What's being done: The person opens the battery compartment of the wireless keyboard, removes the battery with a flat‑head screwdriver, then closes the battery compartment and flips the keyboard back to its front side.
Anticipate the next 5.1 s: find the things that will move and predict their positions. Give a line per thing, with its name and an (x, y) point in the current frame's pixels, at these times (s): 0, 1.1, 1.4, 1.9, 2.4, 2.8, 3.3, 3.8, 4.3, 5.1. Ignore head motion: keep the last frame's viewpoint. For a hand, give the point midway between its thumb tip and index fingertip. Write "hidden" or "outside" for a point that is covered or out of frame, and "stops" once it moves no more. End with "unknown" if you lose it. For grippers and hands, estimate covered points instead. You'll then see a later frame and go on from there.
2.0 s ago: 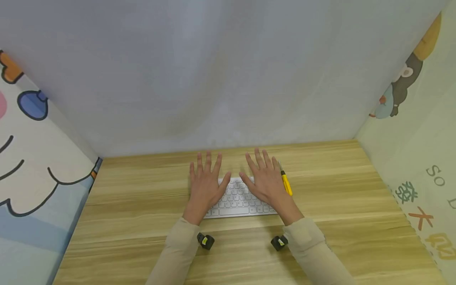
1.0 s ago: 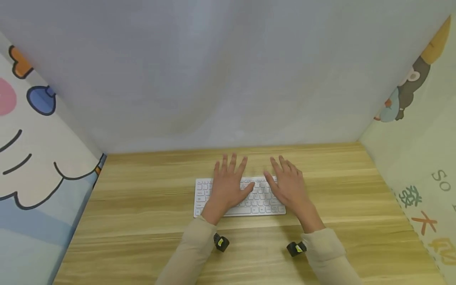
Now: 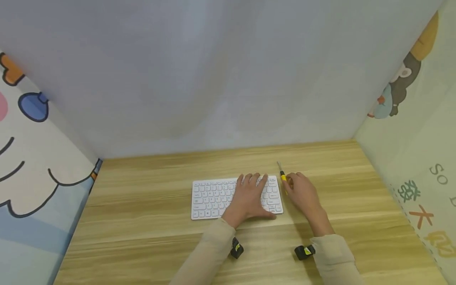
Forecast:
white wireless keyboard: (237, 197) (233, 194) (233, 190) (230, 182) (229, 180) (225, 179) (219, 181) (213, 181) (210, 182) (217, 180)
left hand: (266, 192) (264, 185) (262, 179) (254, 172) (245, 169) (232, 168) (222, 168) (212, 167) (209, 168) (214, 165)
right hand: (280, 178) (279, 179) (279, 180) (279, 180) (278, 179) (277, 179) (275, 179) (273, 174) (257, 173) (230, 194)

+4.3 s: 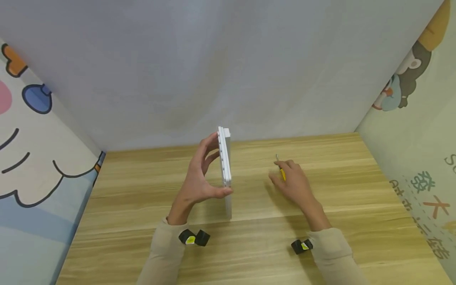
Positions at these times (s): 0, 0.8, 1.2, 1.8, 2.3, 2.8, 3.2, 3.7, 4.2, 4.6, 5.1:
white wireless keyboard: (227, 171) (234, 168) (235, 165) (238, 168) (238, 169) (232, 170) (230, 172) (226, 176) (225, 181) (225, 184) (223, 187)
white battery cover: hidden hidden hidden hidden hidden hidden hidden (256, 162) (252, 164) (251, 165) (249, 169)
left hand: (224, 157) (229, 153) (229, 149) (227, 148) (218, 152) (202, 160) (196, 165) (189, 174) (187, 181) (188, 184) (188, 188)
right hand: (267, 168) (240, 190) (238, 191) (243, 192) (253, 187) (260, 182) (262, 179) (260, 177) (257, 177) (255, 179) (253, 181)

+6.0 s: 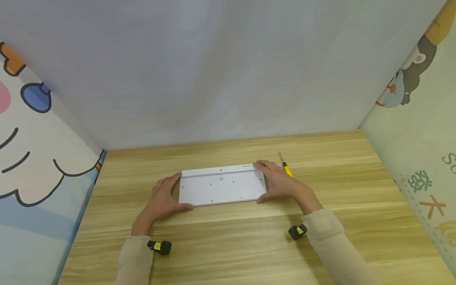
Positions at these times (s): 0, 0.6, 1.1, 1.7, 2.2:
left hand: (186, 186) (201, 183) (218, 177) (223, 176) (223, 176)
right hand: (251, 179) (250, 174) (248, 173) stops

